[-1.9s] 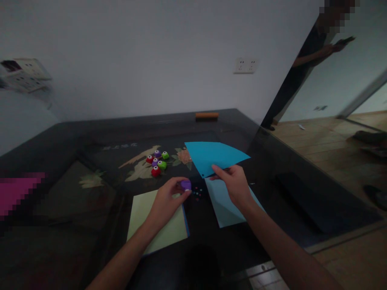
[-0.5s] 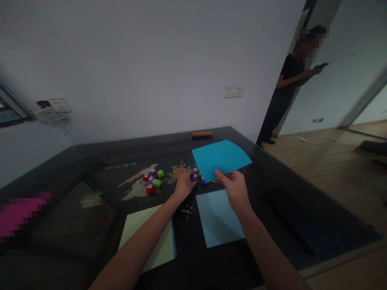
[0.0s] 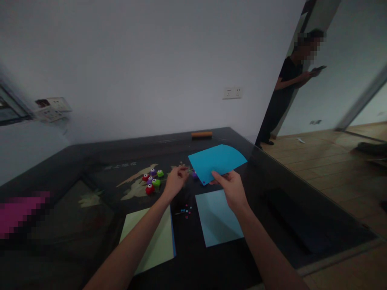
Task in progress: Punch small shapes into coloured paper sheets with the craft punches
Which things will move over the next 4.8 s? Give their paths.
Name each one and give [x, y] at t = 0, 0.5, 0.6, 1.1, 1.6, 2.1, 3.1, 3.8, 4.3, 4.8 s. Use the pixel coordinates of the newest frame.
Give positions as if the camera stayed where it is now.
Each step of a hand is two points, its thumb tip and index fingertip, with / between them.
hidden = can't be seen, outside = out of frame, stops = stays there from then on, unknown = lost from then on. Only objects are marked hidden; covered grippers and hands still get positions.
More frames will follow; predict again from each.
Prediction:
bright blue paper sheet: [216, 162] [178, 192] [178, 187] [182, 185] [214, 200] [223, 214] [221, 215] [222, 216] [222, 215] [221, 213]
left hand: [189, 171]/[188, 170] [164, 185]/[165, 184] [163, 185]/[164, 185] [166, 190]/[166, 193] [194, 205]/[191, 200] [203, 216]/[202, 209] [203, 229]/[199, 213] [208, 246]/[211, 223] [212, 245]/[217, 227] [211, 243]/[217, 228]
right hand: [211, 172]/[214, 172] [190, 201]/[190, 194] [191, 196]/[190, 192] [198, 185]/[199, 186] [228, 194]/[228, 184] [239, 206]/[237, 194] [240, 207]/[236, 196] [241, 209]/[237, 197] [252, 237]/[242, 223] [252, 233]/[243, 223]

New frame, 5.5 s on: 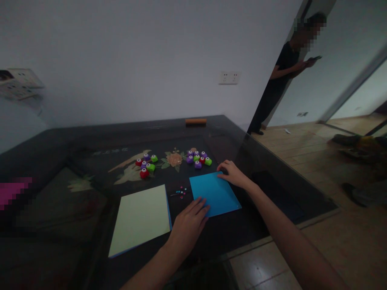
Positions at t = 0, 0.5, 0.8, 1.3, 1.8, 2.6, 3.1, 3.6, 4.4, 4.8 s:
pale green paper sheet: [141, 217] [141, 217] [141, 217] [141, 217] [141, 217] [141, 214] [135, 202] [133, 200] [139, 187] [138, 189]
left hand: [205, 218]/[211, 207] [205, 219]/[211, 207] [183, 206]/[191, 197] [119, 189]/[124, 187] [132, 204]/[135, 190] [127, 194]/[130, 194] [120, 186]/[120, 186] [116, 185]/[115, 184] [126, 191]/[134, 192] [127, 194]/[129, 196]
right hand: [218, 175]/[218, 172] [218, 175]/[218, 172] [223, 167]/[227, 168] [170, 177]/[170, 177] [156, 201]/[155, 185] [158, 195]/[153, 181] [153, 184]/[156, 180] [155, 175]/[158, 177] [154, 179]/[159, 180] [157, 176]/[160, 178]

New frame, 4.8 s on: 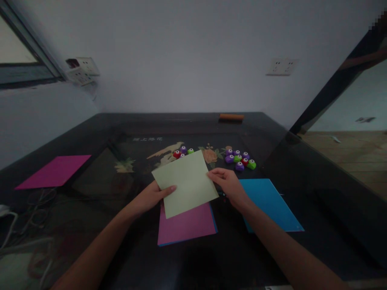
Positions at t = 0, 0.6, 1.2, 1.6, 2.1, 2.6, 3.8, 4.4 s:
pale green paper sheet: [186, 184] [149, 156] [147, 159] [143, 156] [156, 159] [199, 170] [196, 169] [196, 171]
red craft punch: [183, 166] [183, 166] [183, 165] [184, 166] [210, 174] [232, 176] [237, 175] [239, 173]
left hand: [176, 188]/[175, 189] [153, 166]/[153, 170] [156, 170]/[157, 169] [154, 170]/[153, 167] [168, 174]/[165, 171] [204, 185]/[202, 198] [199, 186]/[196, 203] [200, 189]/[196, 207]
right hand: [207, 174]/[207, 176] [201, 176]/[200, 179] [177, 167]/[185, 166] [179, 169]/[186, 166] [204, 181]/[210, 173] [235, 178]/[231, 169] [238, 174]/[234, 171] [240, 174]/[237, 168]

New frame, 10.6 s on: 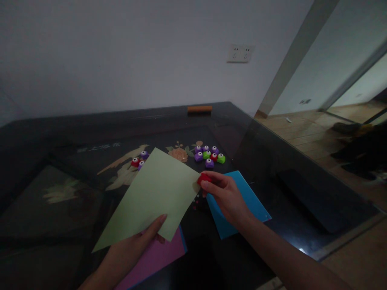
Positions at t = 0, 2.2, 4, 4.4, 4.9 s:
pale green paper sheet: [154, 197] [148, 196] [171, 259] [169, 240] [164, 218]
red craft punch: [204, 180] [203, 177] [207, 223] [213, 235] [214, 238]
left hand: [142, 241]/[162, 221] [145, 233]/[155, 217] outside/[166, 247] [172, 280]/[185, 261] [186, 286]/[200, 265]
right hand: [200, 182]/[199, 176] [204, 180]/[198, 171] [202, 237]/[198, 217] [206, 247]/[214, 230] [208, 249]/[208, 247]

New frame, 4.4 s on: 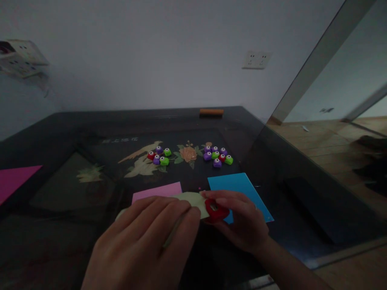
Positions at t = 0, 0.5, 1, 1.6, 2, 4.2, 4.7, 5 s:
pale green paper sheet: [184, 205] [181, 191] [187, 191] [188, 191] [191, 192] hidden hidden hidden
red craft punch: [216, 210] [217, 216] [220, 222] [222, 227] [222, 227] [224, 224] [222, 219] [220, 213]
left hand: [187, 227]/[195, 222] [196, 231]/[206, 226] [202, 230]/[209, 232] [198, 232]/[206, 234] [197, 231]/[204, 235] unknown
right hand: [210, 223]/[218, 201] [211, 226]/[212, 219] [222, 227]/[220, 231] [220, 224]/[224, 235] [221, 227]/[224, 235] [227, 220]/[225, 229] [219, 222]/[219, 225] [214, 218]/[217, 219]

